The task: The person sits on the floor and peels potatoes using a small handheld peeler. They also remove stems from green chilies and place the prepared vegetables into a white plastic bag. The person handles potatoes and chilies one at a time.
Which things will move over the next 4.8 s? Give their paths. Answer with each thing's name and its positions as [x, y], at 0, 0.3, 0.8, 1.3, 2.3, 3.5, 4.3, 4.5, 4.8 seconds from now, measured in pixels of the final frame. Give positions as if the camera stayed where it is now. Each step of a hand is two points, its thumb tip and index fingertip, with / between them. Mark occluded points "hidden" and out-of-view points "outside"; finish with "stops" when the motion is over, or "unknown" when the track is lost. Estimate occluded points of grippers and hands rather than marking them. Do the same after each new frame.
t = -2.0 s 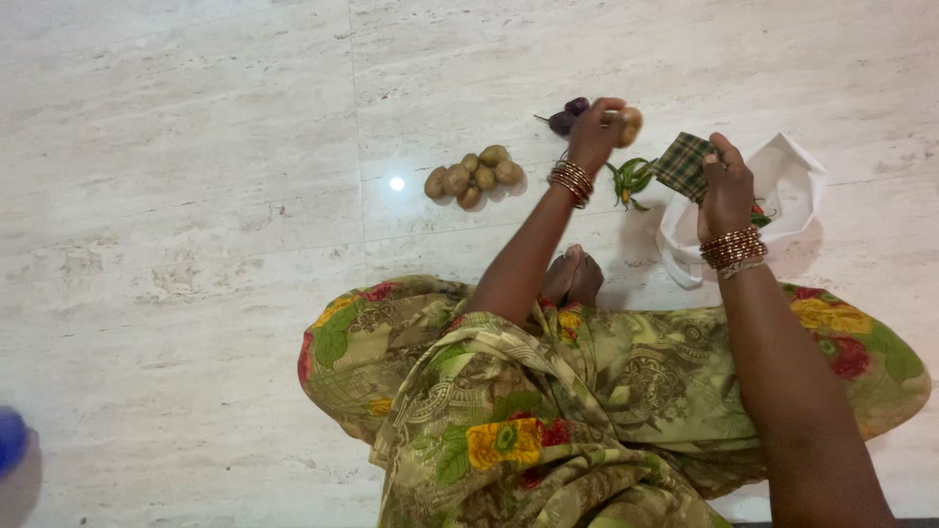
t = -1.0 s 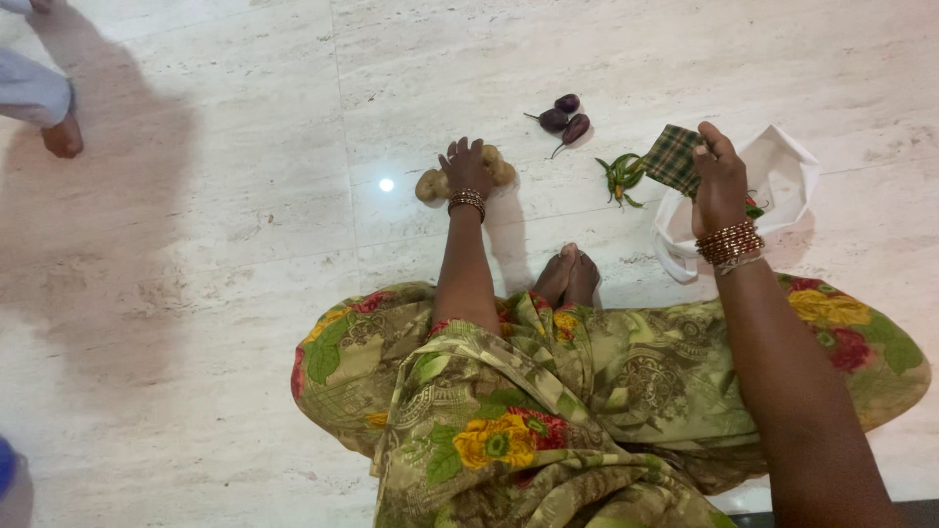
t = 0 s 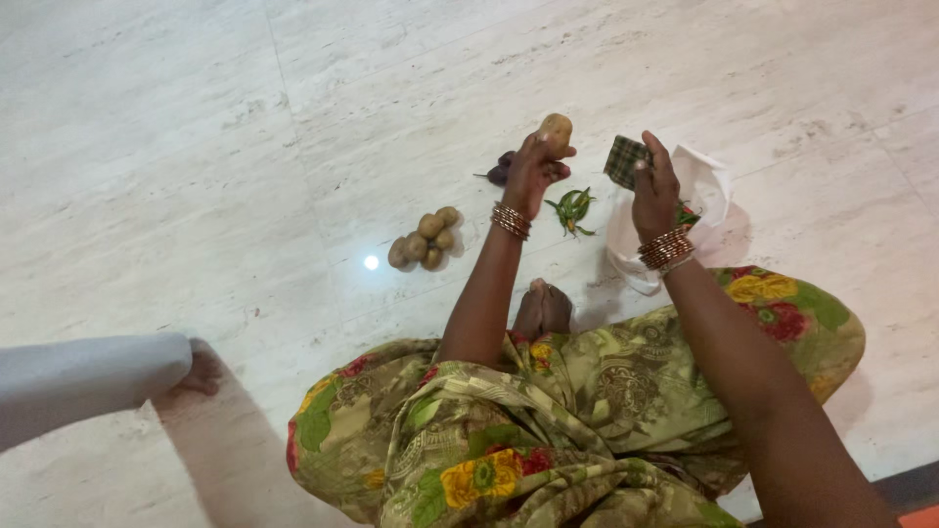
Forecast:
green checkered cloth: [625, 161] [602, 151] [613, 159] [616, 154] hidden hidden hidden hidden [616, 188]
brown potato: [555, 132] [574, 149] [616, 185] [599, 153] hidden hidden [602, 198] [609, 191] [530, 133]
left hand: [544, 144]/[555, 137] [569, 158]/[599, 146] [593, 166]/[623, 176] [602, 167]/[587, 142] [610, 170]/[615, 179] [574, 163]/[579, 163] [594, 173]/[605, 168] [614, 169]/[620, 163] [559, 129]/[527, 112]
right hand: [639, 162]/[647, 133] [578, 203]/[586, 154] [647, 147]/[608, 140] [612, 190]/[625, 140] [612, 171]/[602, 147] [582, 181]/[587, 142] [607, 164]/[590, 150] [626, 157]/[600, 151] [636, 158]/[619, 153]

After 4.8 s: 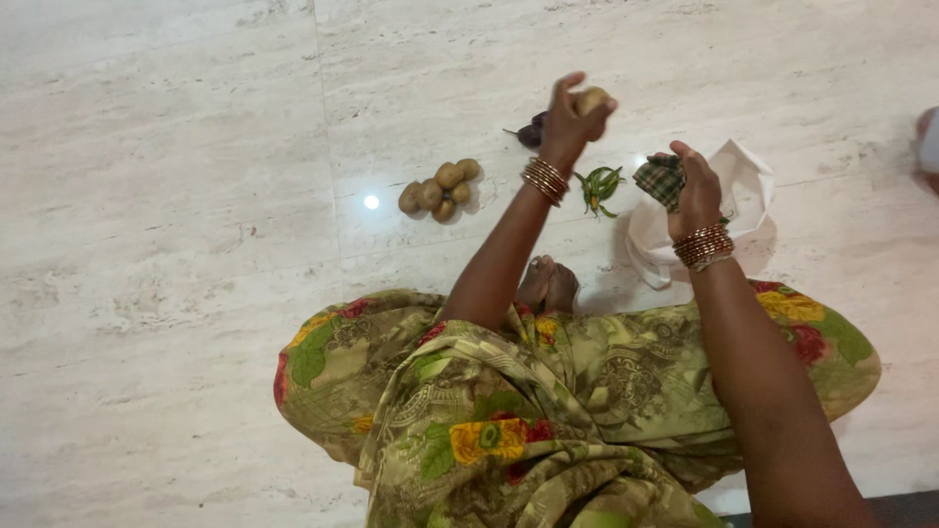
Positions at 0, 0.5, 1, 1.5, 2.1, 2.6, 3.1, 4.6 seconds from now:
green checkered cloth: [660, 179] [646, 178] [645, 182] [648, 177] [637, 177] [619, 187] [599, 197] hidden
brown potato: [449, 175] [449, 175] [449, 175] [453, 169] [523, 102] hidden hidden [606, 162]
brown potato: [591, 103] [502, 174] [493, 179] [483, 183] stops
left hand: [615, 105]/[582, 81] [513, 190]/[515, 187] [496, 198]/[498, 190] [462, 192]/[450, 161] [505, 99]/[510, 92] [585, 186]/[604, 187] [579, 174]/[597, 176] [571, 144]/[589, 150]
right hand: [691, 150]/[671, 143] [674, 146]/[659, 137] [672, 150]/[660, 141] [675, 146]/[663, 138] [664, 148]/[653, 139] [600, 172]/[590, 149] [602, 171]/[590, 142] [593, 182]/[599, 139]

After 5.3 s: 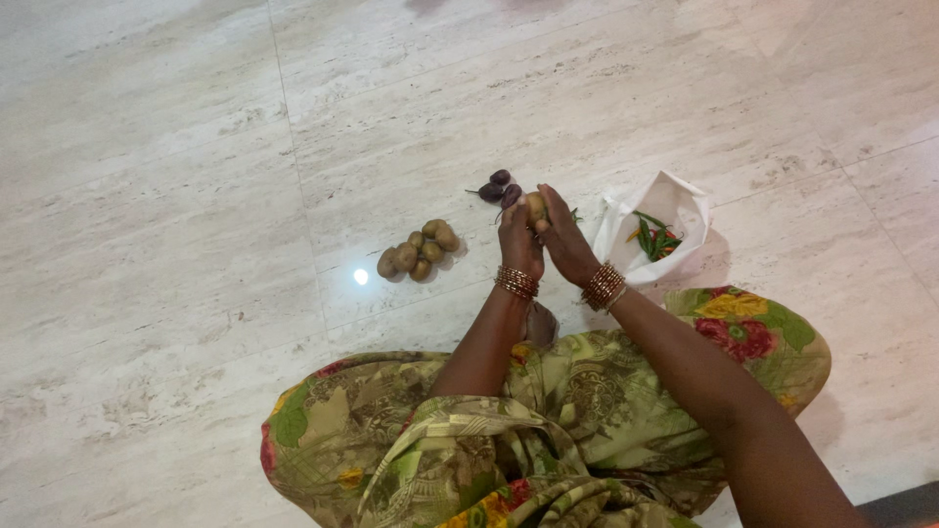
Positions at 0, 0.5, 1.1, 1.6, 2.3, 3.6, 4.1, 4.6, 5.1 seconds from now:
green checkered cloth: hidden [554, 196] [563, 190] hidden hidden [584, 222] [639, 222] [651, 217] [665, 212]
brown potato: [536, 210] [552, 215] [558, 210] [552, 218] [544, 229] [417, 239] stops
left hand: [520, 199]/[533, 198] [542, 202]/[538, 200] [556, 201]/[560, 193] [536, 207]/[546, 203] [532, 205]/[553, 208] [432, 243]/[416, 221] [454, 211]/[434, 191] [472, 217]/[463, 201] [515, 202]/[508, 191]
right hand: [541, 220]/[544, 184] [565, 197]/[550, 179] [579, 189]/[561, 171] [542, 220]/[539, 182] [555, 205]/[540, 189] [600, 194]/[589, 191] [638, 204]/[647, 206] [633, 226]/[641, 225] [647, 197]/[671, 203]

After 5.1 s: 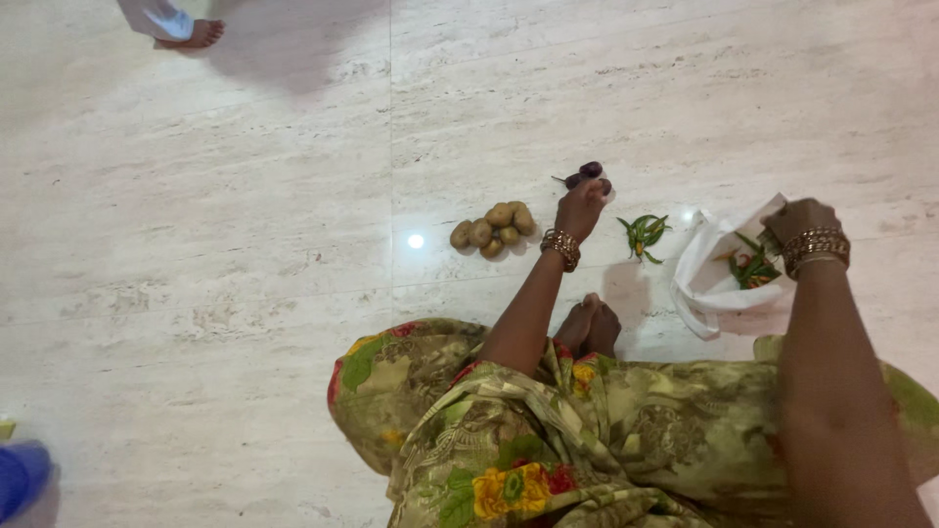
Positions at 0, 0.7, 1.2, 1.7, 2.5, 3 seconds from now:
green checkered cloth: [772, 239] [671, 218] [661, 221] [674, 210] [665, 247] [660, 266]
left hand: [606, 195]/[600, 182] [653, 227]/[659, 221] [655, 238]/[657, 216] [637, 228]/[643, 215] [640, 221]/[640, 205] [631, 207]/[632, 191]
right hand: [755, 219]/[781, 230] [663, 202]/[682, 181] [651, 212]/[643, 199] [665, 207]/[661, 199] [720, 245]/[723, 242] [682, 247]/[673, 237]

